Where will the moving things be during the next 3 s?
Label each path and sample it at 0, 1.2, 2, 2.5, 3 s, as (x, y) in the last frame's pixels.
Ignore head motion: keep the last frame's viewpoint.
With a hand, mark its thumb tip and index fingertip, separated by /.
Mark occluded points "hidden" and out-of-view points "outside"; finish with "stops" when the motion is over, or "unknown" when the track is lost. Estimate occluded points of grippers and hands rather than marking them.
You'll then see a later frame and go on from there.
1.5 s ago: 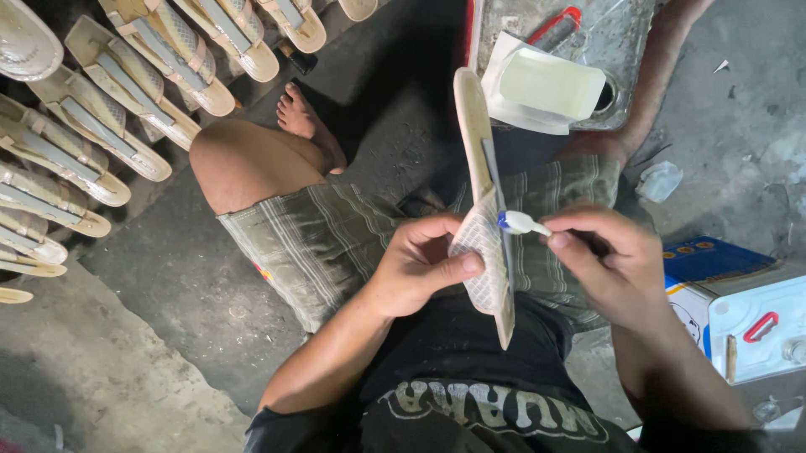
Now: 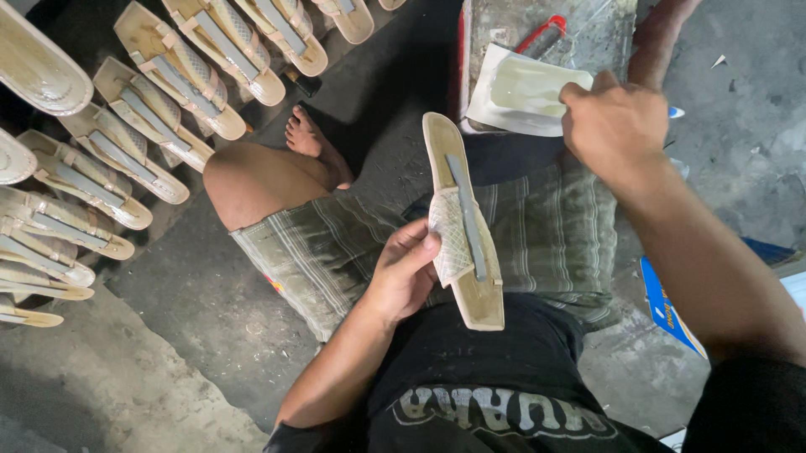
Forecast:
white and blue toothbrush: (617, 108) (533, 239) (531, 264) (532, 175) (576, 135)
beige sandal with woven strap: (462, 224) (500, 224) (489, 223) (476, 252) (457, 226)
left hand: (432, 243)/(456, 224) (468, 264)/(484, 245) (461, 258)/(475, 240) (456, 272)/(477, 255) (513, 252)/(524, 214)
right hand: (569, 105)/(567, 98) (544, 241)/(546, 230) (541, 258)/(538, 248) (550, 187)/(538, 182) (555, 195)/(530, 172)

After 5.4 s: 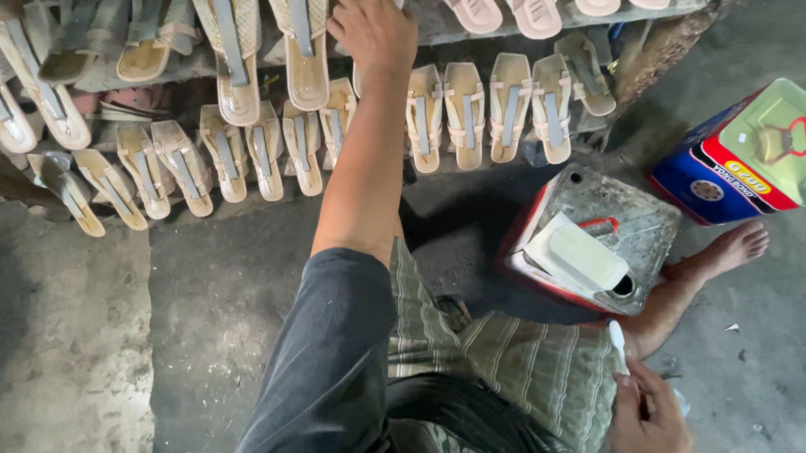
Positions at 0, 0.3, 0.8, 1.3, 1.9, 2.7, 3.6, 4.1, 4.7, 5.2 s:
white and blue toothbrush: (625, 365) (618, 369) (609, 385) (662, 443) outside outside (666, 429) outside outside (698, 387)
beige sandal with woven strap: (371, 25) (363, 10) (707, 98) stops
pink sandal with buckled straps: (474, 13) (474, 13) outside outside outside outside (696, 392) (611, 362) (626, 346) (743, 341)
left hand: (404, 2)/outside (395, 3)/outside (495, 18)/(504, 37) (590, 138)/(603, 132) (578, 420)/(586, 413) (533, 274)/(522, 256) (603, 312)/(612, 284) (543, 298)/(553, 268) (553, 330)/(560, 269) (646, 356)/(664, 284)
right hand: (626, 376)/(630, 366) (621, 382)/(627, 367) (612, 400)/(620, 382) (620, 422)/(629, 452) (695, 449)/outside outside (627, 447)/(647, 449) outside outside (697, 402)/(705, 390)

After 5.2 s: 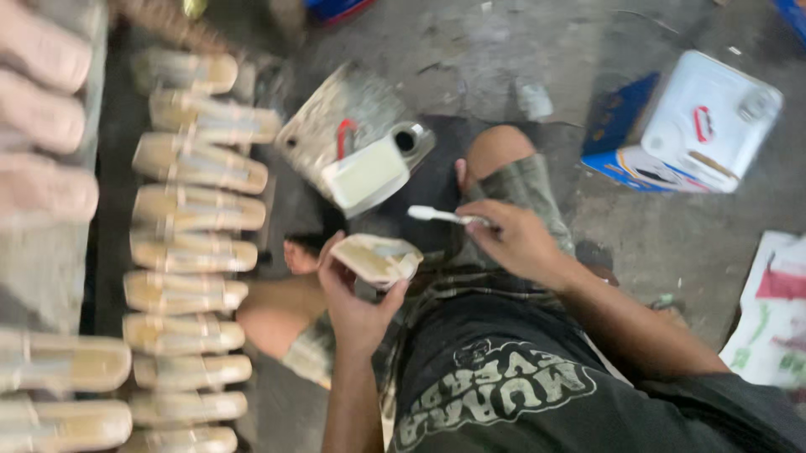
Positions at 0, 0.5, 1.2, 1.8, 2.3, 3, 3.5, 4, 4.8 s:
white and blue toothbrush: (458, 219) (432, 113) (432, 238) (425, 233) (428, 238) (430, 234) (431, 241) (460, 200) (423, 147)
pink sandal with buckled straps: (375, 260) (370, 258) (341, 249) (346, 251) (374, 278) (378, 291) (393, 306) (399, 295) (388, 277)
left hand: (405, 280)/(341, 239) (406, 269)/(340, 245) (400, 263)/(365, 272) (408, 272)/(365, 287) (424, 300)/(348, 283) (421, 329)/(339, 270) (409, 338)/(343, 257) (372, 305)/(343, 240) (330, 276)/(334, 233)
right hand: (470, 227)/(463, 212) (433, 129)/(427, 124) (445, 240)/(429, 232) (440, 237)/(426, 234) (438, 240)/(427, 235) (440, 235)/(431, 230) (432, 235)/(426, 230) (443, 204)/(437, 197) (430, 144)/(423, 138)

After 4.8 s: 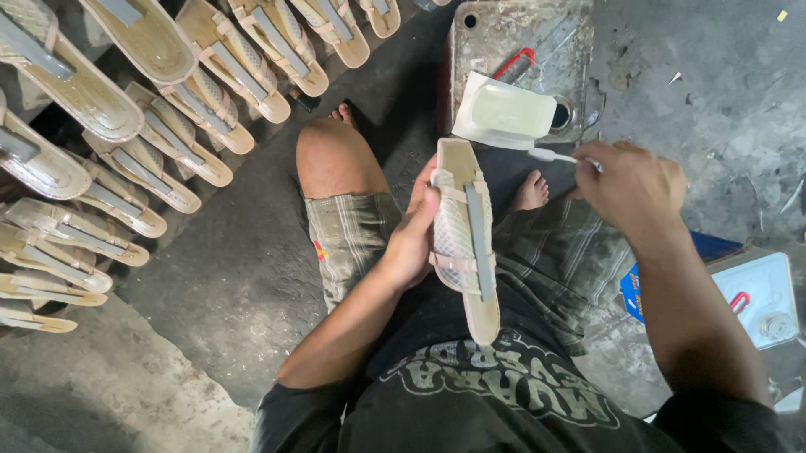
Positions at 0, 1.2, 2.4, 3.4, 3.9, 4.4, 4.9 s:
white and blue toothbrush: (574, 161) (537, 247) (559, 197) (565, 250) (577, 152) (589, 169) (565, 201)
pink sandal with buckled straps: (465, 237) (490, 268) (497, 266) (483, 159) (447, 187) (457, 189) (507, 219)
left hand: (427, 189)/(447, 156) (465, 231)/(485, 163) (460, 208)/(488, 167) (452, 227)/(503, 182) (426, 199)/(467, 199) (423, 198)/(476, 206) (478, 242)/(517, 257)
right hand: (585, 165)/(583, 154) (539, 240)/(545, 231) (565, 207)/(568, 192) (522, 266)/(514, 241) (586, 162)/(581, 148) (596, 175)/(593, 165) (568, 210)/(567, 194)

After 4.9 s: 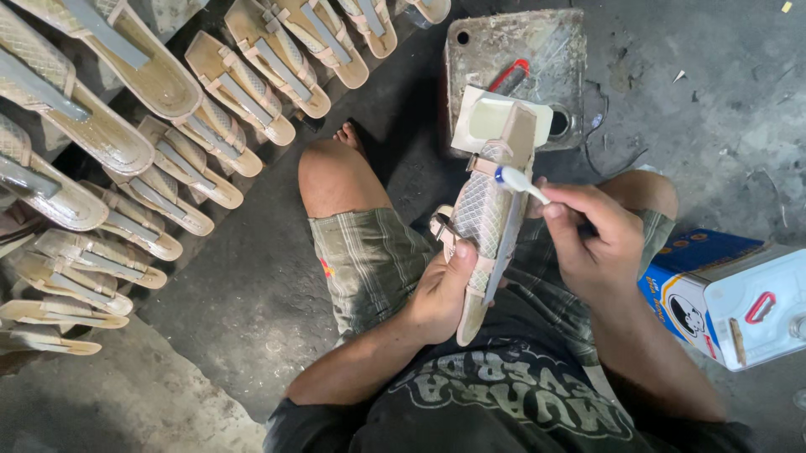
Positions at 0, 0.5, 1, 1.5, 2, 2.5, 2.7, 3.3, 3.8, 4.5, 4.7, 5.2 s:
white and blue toothbrush: (544, 199) (554, 220) (541, 237) (537, 258) (504, 276) (548, 170) (563, 136) (528, 233) (533, 229) (535, 248) (541, 268) (539, 257)
pink sandal with buckled straps: (489, 220) (492, 216) (487, 208) (483, 202) (463, 202) (439, 201) (431, 195) (464, 200) (466, 202) (452, 193) stops
left hand: (460, 245)/(503, 258) (464, 250)/(498, 271) (468, 243)/(506, 213) (458, 252)/(497, 218) (422, 217)/(483, 234) (425, 207)/(456, 210) (418, 209)/(451, 207) (459, 226)/(487, 227) (468, 235)/(492, 235) (463, 233)/(480, 232) (456, 231)/(471, 222) (458, 230)/(473, 220)
right hand: (548, 208)/(545, 192) (561, 216)/(564, 209) (545, 234)/(550, 229) (547, 246)/(547, 241) (526, 271)/(516, 258) (536, 131)/(534, 127) (554, 146)/(559, 144) (532, 236)/(533, 223) (539, 230)/(541, 218) (541, 250)/(543, 240) (546, 267)/(547, 255) (545, 260)/(546, 246)

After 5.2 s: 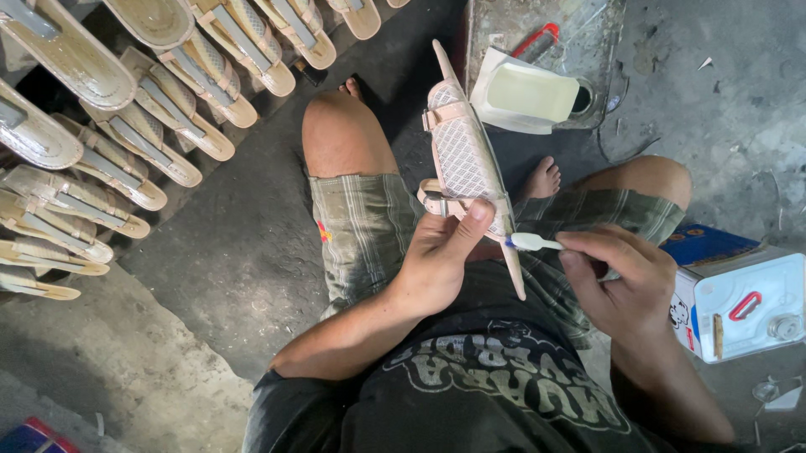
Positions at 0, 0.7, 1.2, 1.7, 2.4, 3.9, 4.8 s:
white and blue toothbrush: (559, 245) (618, 234) (599, 125) (592, 140) (546, 245) (581, 194) (584, 98)
pink sandal with buckled straps: (471, 166) (516, 168) (494, 177) (463, 175) (498, 178) (487, 267) (468, 214)
left hand: (477, 210)/(494, 200) (525, 257)/(510, 229) (507, 208)/(482, 146) (465, 194)/(448, 178) (499, 226)/(494, 216) (502, 254)/(523, 158) (458, 179)/(472, 164)
right hand: (564, 249)/(569, 235) (569, 204)/(591, 204) (594, 136)/(605, 117) (598, 147)/(591, 136) (549, 251)/(554, 236) (579, 197)/(596, 188) (585, 100)/(584, 85)

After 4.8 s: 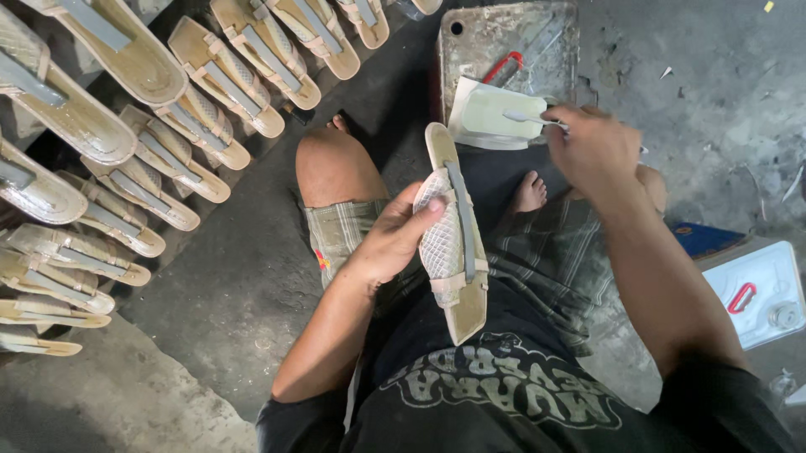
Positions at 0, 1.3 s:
white and blue toothbrush: (549, 122) (546, 227)
pink sandal with buckled straps: (452, 235) (482, 265)
left hand: (439, 203)/(452, 189) (485, 243)/(499, 236)
right hand: (550, 124)/(548, 111) (548, 225)/(551, 215)

